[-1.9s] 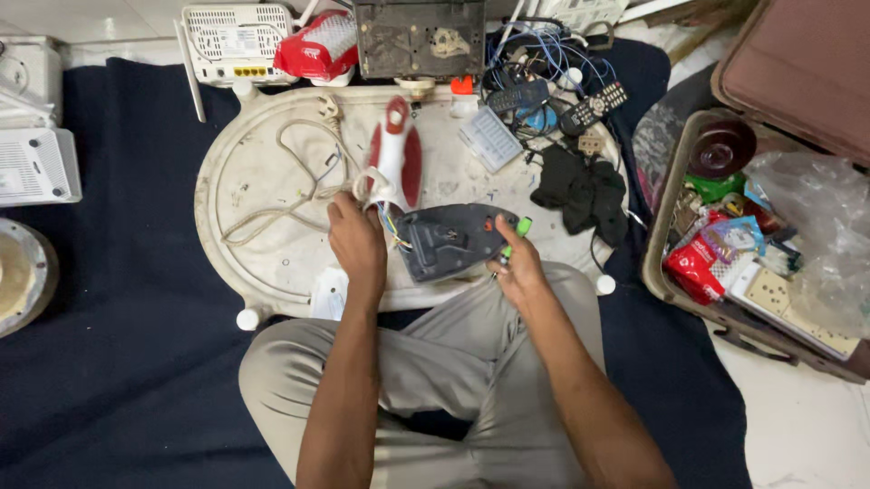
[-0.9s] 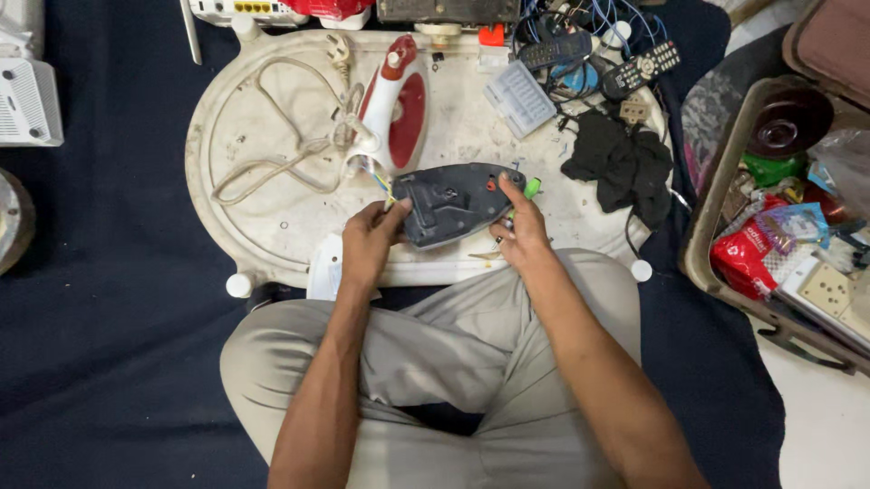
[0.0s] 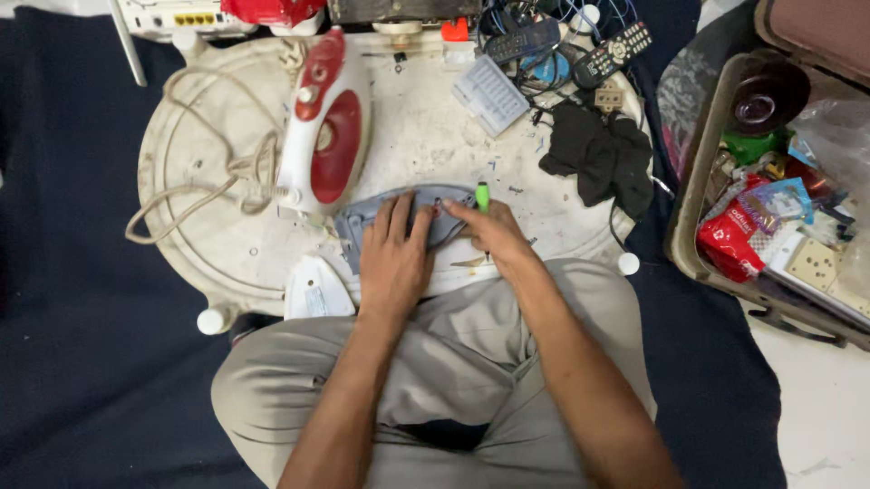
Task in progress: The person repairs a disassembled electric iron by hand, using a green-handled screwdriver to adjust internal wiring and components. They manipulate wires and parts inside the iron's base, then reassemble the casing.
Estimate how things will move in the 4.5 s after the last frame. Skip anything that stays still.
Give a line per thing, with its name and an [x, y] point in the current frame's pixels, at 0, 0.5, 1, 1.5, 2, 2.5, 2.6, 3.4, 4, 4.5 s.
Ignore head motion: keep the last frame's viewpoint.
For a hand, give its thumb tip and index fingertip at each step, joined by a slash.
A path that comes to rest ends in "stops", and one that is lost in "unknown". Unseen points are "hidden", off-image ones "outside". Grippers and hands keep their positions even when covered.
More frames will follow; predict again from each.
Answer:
green-handled screwdriver: [483, 202] [488, 196] [477, 210] [553, 184] [541, 193] [558, 183] [560, 185] [643, 193] [588, 176] [470, 193]
left hand: [422, 244]/[427, 201] [421, 236]/[426, 199] [426, 235]/[425, 202] [480, 235]/[485, 225] [524, 241]/[520, 238] [523, 246]/[521, 239] [524, 251]/[521, 244] [521, 227]/[529, 215] [497, 212]/[497, 202] [377, 227]/[371, 219]
right hand: [448, 203]/[454, 213] [450, 202]/[470, 211] [458, 206]/[475, 199] [543, 195]/[539, 195] [527, 195]/[523, 193] [546, 178]/[537, 175] [545, 176]/[537, 172] [631, 179]/[620, 174] [568, 177]/[559, 174] [453, 209]/[459, 185]

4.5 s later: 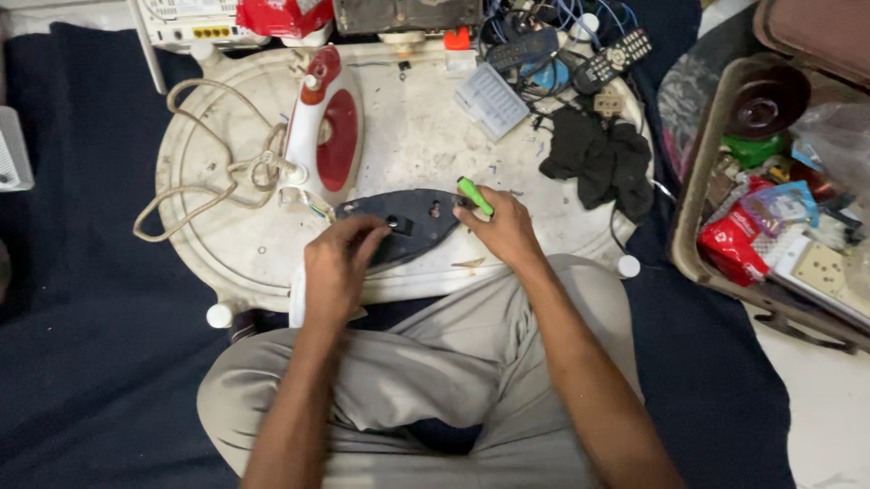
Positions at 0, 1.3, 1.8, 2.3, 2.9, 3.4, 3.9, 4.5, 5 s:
green-handled screwdriver: [476, 198] [472, 207] [477, 205] [480, 203] [484, 203] [497, 198] [491, 196] [486, 195] [481, 189]
left hand: [383, 230]/[378, 222] [388, 209]/[378, 206] [385, 207]/[376, 208] [385, 206]/[379, 208] [384, 205]/[379, 208] [382, 205]/[377, 207] [383, 208]/[375, 208] [419, 213]/[421, 192] [394, 198]/[390, 178]
right hand: [459, 214]/[465, 191] [454, 216]/[467, 199] [453, 216]/[471, 199] [455, 216]/[469, 200] [456, 219]/[471, 201] [460, 231]/[467, 204] [456, 227]/[458, 208] [450, 220]/[458, 206] [449, 207]/[460, 190]

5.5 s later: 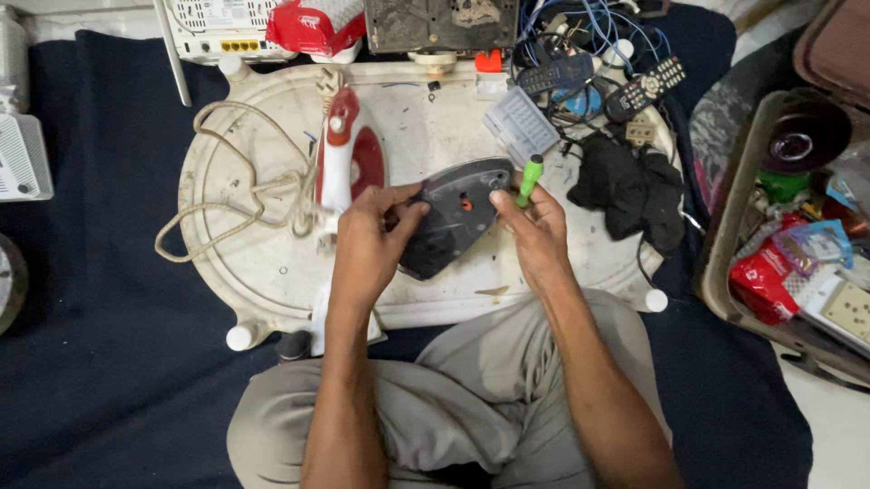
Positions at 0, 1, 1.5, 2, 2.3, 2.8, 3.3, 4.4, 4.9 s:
dark grey iron base plate: [446, 217] [454, 217] [460, 231] [454, 236] [455, 240] [450, 243] [445, 250] [447, 244] [452, 250]
green-handled screwdriver: [529, 182] [542, 175] [538, 190] [526, 190] [525, 194] [517, 195] [506, 197] [500, 188] [514, 200]
left hand: [420, 207]/[411, 188] [397, 210]/[404, 197] [430, 213]/[421, 198] [430, 229]/[421, 208] [429, 239]/[420, 214] [426, 245]/[412, 213] [423, 259]/[406, 222] [434, 245]/[410, 223] [429, 242]/[413, 220]
right hand: [498, 199]/[498, 178] [508, 186]/[514, 170] [507, 192]/[508, 185] [502, 193]/[497, 188] [499, 194]/[496, 189] [475, 215]/[482, 189] [472, 215]/[470, 193] [461, 212]/[468, 185] [465, 222]/[480, 186]

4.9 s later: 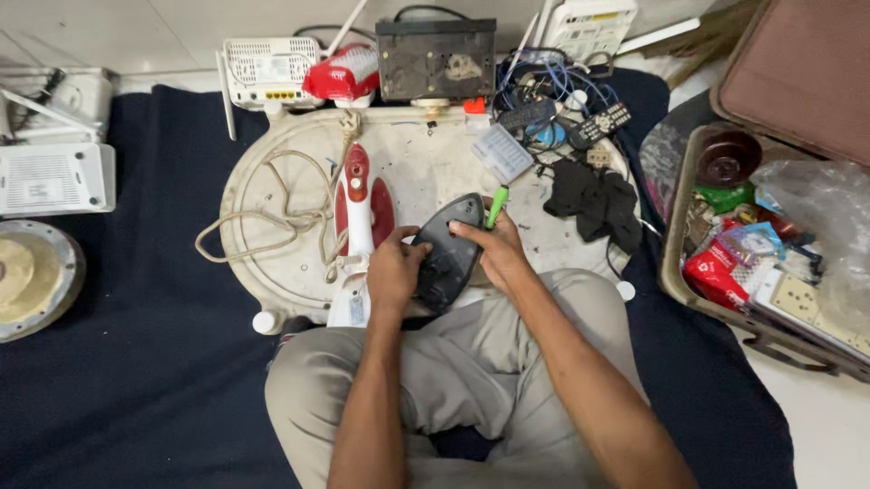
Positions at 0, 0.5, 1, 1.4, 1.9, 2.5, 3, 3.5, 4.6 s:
dark grey iron base plate: [447, 253] [470, 248] [442, 201] [420, 149] [416, 134] [423, 172] [426, 178] [436, 171] [439, 183]
green-handled screwdriver: [496, 209] [516, 175] [488, 166] [492, 173] [485, 158] [478, 192] [487, 198] [487, 199] [496, 202]
left hand: [427, 245]/[414, 229] [430, 223]/[414, 201] [379, 219]/[389, 212] [433, 206]/[413, 203] [432, 211]/[420, 197] [433, 212]/[413, 192] [431, 220]/[413, 184] [441, 213]/[414, 179] [434, 214]/[419, 194]
right hand: [457, 226]/[469, 200] [464, 197]/[479, 166] [458, 185]/[460, 180] [462, 199]/[459, 189] [455, 199]/[457, 175] [453, 207]/[457, 188] [453, 218]/[453, 197] [454, 210]/[454, 193] [460, 213]/[460, 199]

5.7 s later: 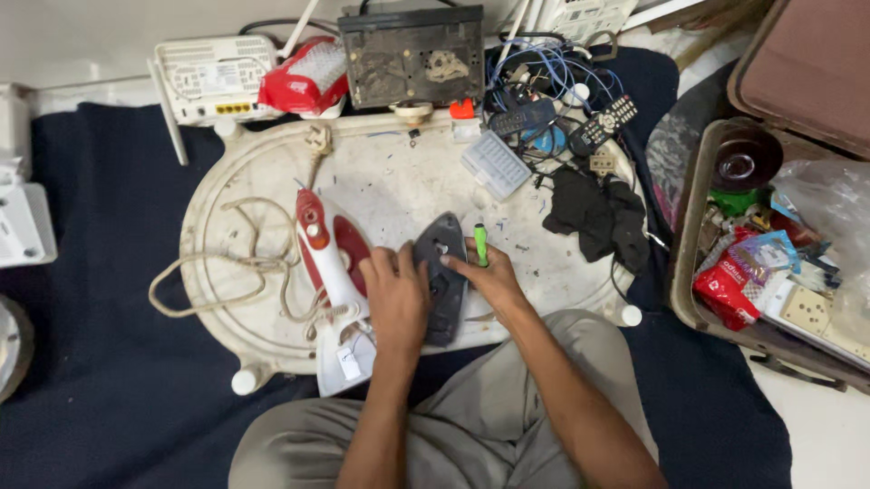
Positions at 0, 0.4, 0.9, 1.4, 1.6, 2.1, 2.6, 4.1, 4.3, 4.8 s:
dark grey iron base plate: [440, 277] [433, 295] [421, 305] stops
green-handled screwdriver: [481, 247] [478, 244] [466, 229] [452, 229] [462, 247] [459, 251] [461, 248] [475, 235] [488, 234] [488, 242]
left hand: [424, 266]/[406, 242] [427, 275]/[411, 248] [399, 267]/[403, 260] [425, 267]/[423, 260] [440, 275]/[439, 262] [446, 277]/[443, 264] [432, 272]/[427, 265] [443, 271]/[434, 265] [429, 268]/[427, 260] [442, 282]/[441, 273]
right hand: [445, 261]/[451, 249] [444, 257]/[460, 240] [459, 247]/[452, 236] [448, 249]/[441, 237] [454, 254]/[452, 242] [458, 266]/[451, 249] [460, 260]/[452, 250] [465, 247]/[469, 238] [476, 245]/[477, 236] [477, 257]/[479, 248]

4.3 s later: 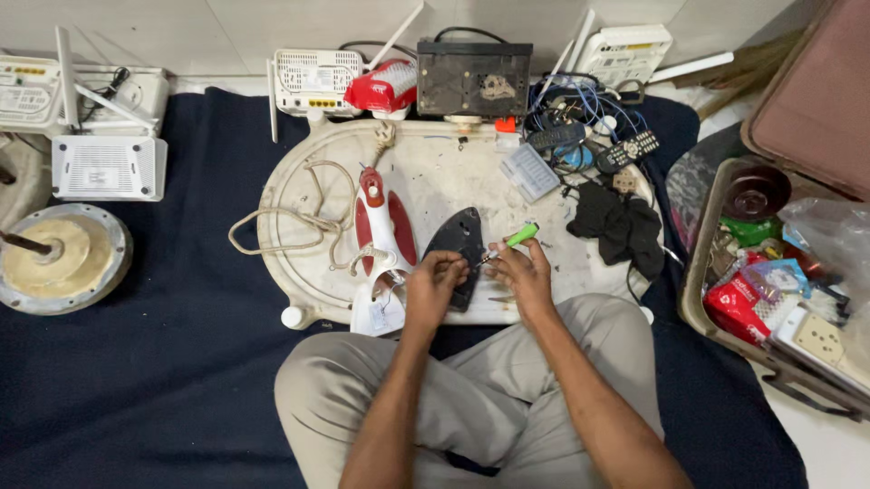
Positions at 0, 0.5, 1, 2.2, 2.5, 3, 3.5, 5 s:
dark grey iron base plate: [454, 254] [454, 254] [454, 254] [464, 261] [462, 260] [462, 264] [480, 256] [469, 241]
green-handled screwdriver: [515, 240] [514, 244] [509, 232] [489, 235] [504, 232] [501, 231] [519, 214] [509, 220]
left hand: [460, 263]/[460, 257] [470, 272]/[470, 267] [495, 273]/[489, 277] [451, 245]/[451, 243] [445, 247]/[443, 242] [458, 249]/[450, 241] [461, 249]/[460, 237] [454, 244]/[451, 237]
right hand: [504, 247]/[506, 242] [503, 254]/[506, 249] [503, 253]/[505, 249] [476, 255]/[488, 251] [478, 253]/[489, 247] [488, 252]/[489, 239] [495, 241]/[498, 221] [488, 242]/[493, 225]

